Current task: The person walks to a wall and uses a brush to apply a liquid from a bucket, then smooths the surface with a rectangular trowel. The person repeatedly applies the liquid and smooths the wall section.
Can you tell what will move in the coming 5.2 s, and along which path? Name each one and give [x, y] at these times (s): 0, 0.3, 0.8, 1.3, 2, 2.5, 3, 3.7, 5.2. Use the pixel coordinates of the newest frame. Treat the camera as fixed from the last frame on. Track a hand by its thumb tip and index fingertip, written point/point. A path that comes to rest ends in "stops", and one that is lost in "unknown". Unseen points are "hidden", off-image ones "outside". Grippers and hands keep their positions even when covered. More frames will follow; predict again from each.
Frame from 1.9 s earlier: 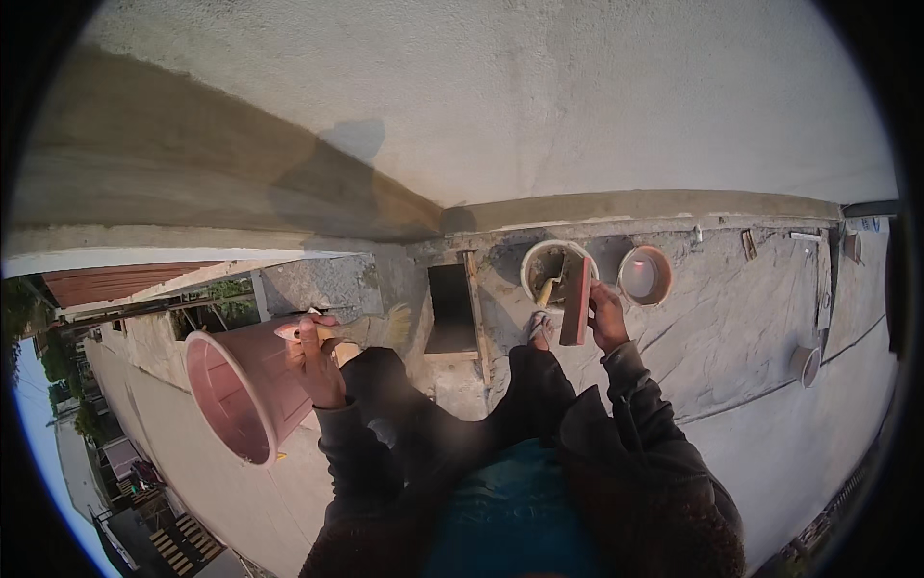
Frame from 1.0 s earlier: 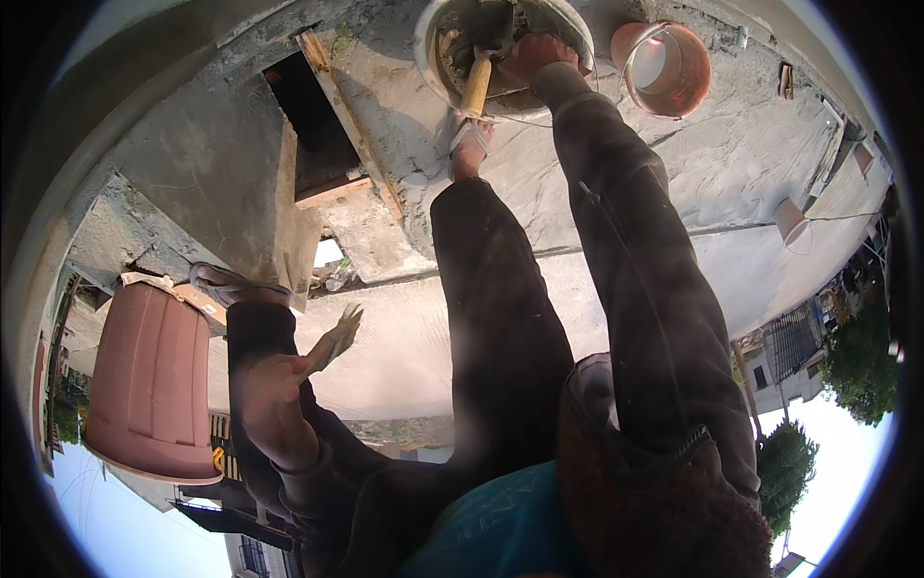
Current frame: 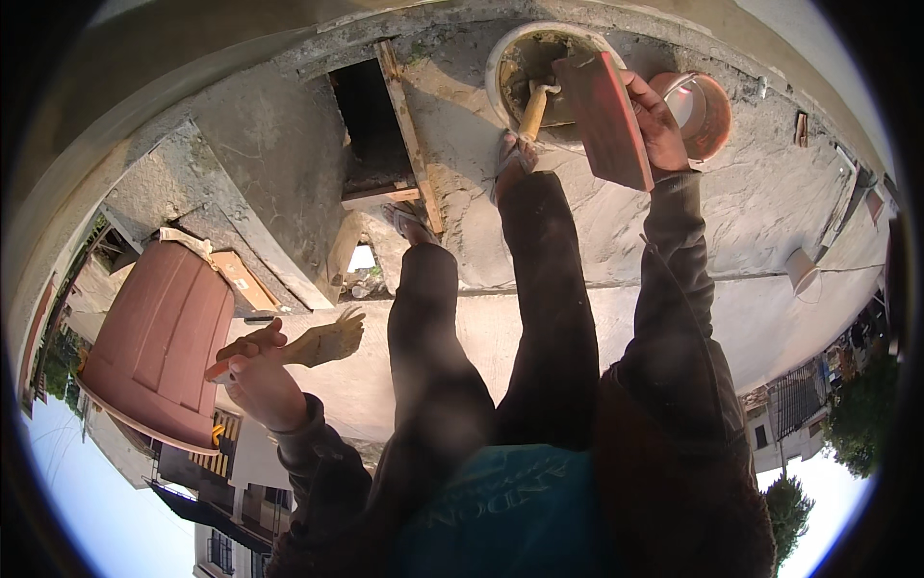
red rectangular float trowel: [603, 118] [482, 156] [89, 109] hidden hidden hidden hidden [70, 182] [217, 188]
wooden-handled paintbrush: [306, 348] [235, 331] [230, 203] [233, 159] [233, 152] [235, 147] [231, 147] [231, 144] [218, 111]
left hand: [232, 367]/[250, 348] [181, 358]/[194, 334] [168, 214]/[185, 196] [169, 169]/[185, 153] [169, 152]/[185, 139] [177, 136]/[198, 123] [173, 138]/[196, 123] [169, 137]/[192, 122] [167, 141]/[175, 123]
right hand: [618, 101]/[598, 77] [525, 148]/[501, 101] unknown

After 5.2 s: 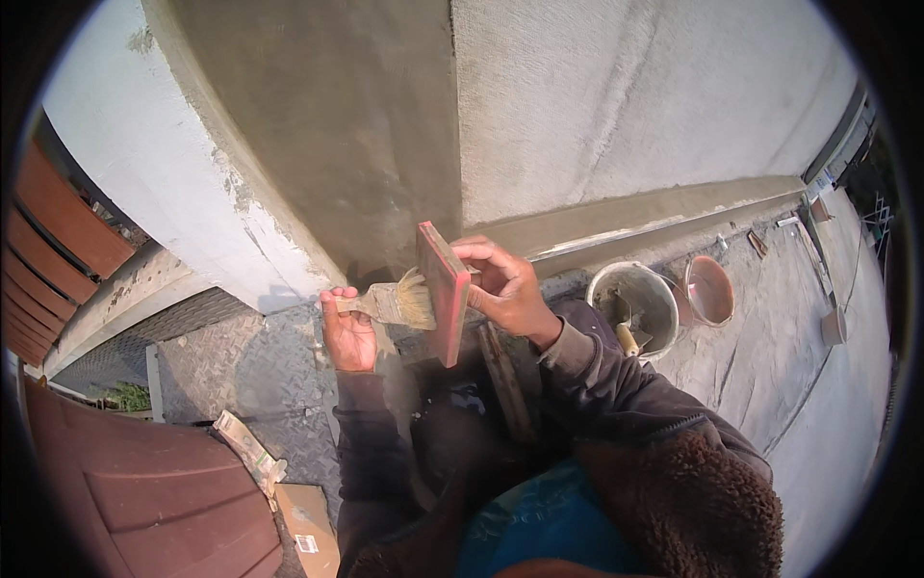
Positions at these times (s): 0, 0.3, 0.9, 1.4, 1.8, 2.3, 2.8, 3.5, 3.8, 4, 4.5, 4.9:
red rectangular float trowel: [443, 292] [460, 48] [448, 65] [424, 57] [437, 240] [510, 88] [448, 36] [441, 22] [493, 206] [513, 261] [395, 63] [391, 57]
wooden-handled paintbrush: [381, 302] [381, 300] [371, 302] [374, 301] [369, 285] [399, 323] [403, 396] [422, 394] [413, 360] [449, 306] [434, 360] [433, 362]
left hand: [318, 300]/[331, 291] [316, 299]/[327, 292] [305, 307]/[318, 299] [305, 306]/[319, 296] [307, 298]/[322, 287] [322, 321]/[337, 312] [338, 409]/[351, 399] [363, 409]/[373, 400] [365, 391]/[373, 379] [386, 346]/[389, 331] [387, 391]/[390, 380] [385, 393]/[389, 381]
right hand: [456, 285]/[449, 244] [482, 25]/outside [451, 51]/[457, 24] [425, 42]/[417, 22] [451, 245]/[432, 237] [527, 81]/[526, 44] [460, 15]/outside outside [497, 199]/[489, 176] [523, 232]/[512, 198] [428, 72]/[414, 70] outside

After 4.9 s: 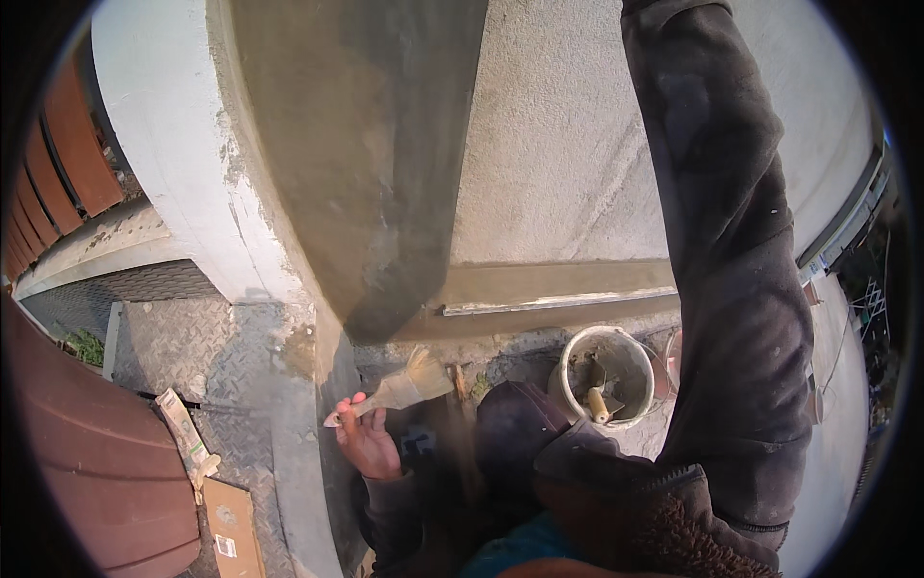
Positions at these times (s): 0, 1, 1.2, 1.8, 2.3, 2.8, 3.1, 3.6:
red rectangular float trowel: [422, 61] [416, 45] [449, 108] [515, 254] [459, 257] [611, 300] [671, 318] [673, 365]
wooden-handled paintbrush: [396, 390] [386, 419] [411, 406] [419, 372] [404, 411] [401, 397] [425, 391] [445, 386]
left hand: [338, 411]/[346, 399] [330, 435]/[336, 426] [348, 423]/[352, 414] [363, 393]/[372, 384] [350, 430]/[357, 422] [346, 420]/[353, 411] [374, 400]/[374, 393] [407, 378]/[400, 378]
right hand: outside [445, 65]/[431, 52] unknown

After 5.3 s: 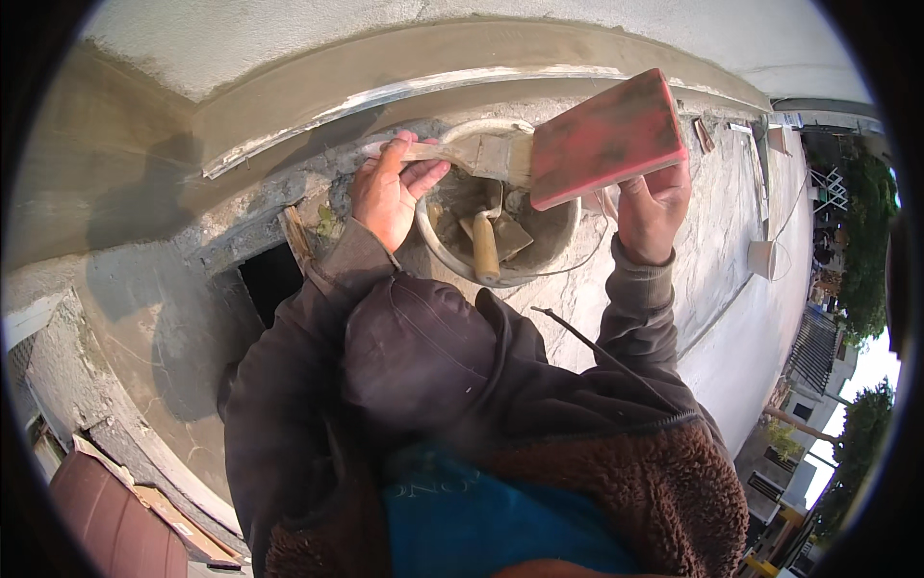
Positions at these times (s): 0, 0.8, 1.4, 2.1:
red rectangular float trowel: [606, 140] [528, 129] hidden hidden
wooden-handled paintbrush: [474, 152] [449, 150] [236, 281] [240, 285]
left hand: [400, 135]/[413, 138] [381, 138]/[396, 132] [202, 331]/[208, 315] [203, 328]/[210, 312]
right hand: [639, 162]/[663, 119] [543, 161]/[565, 104] unknown

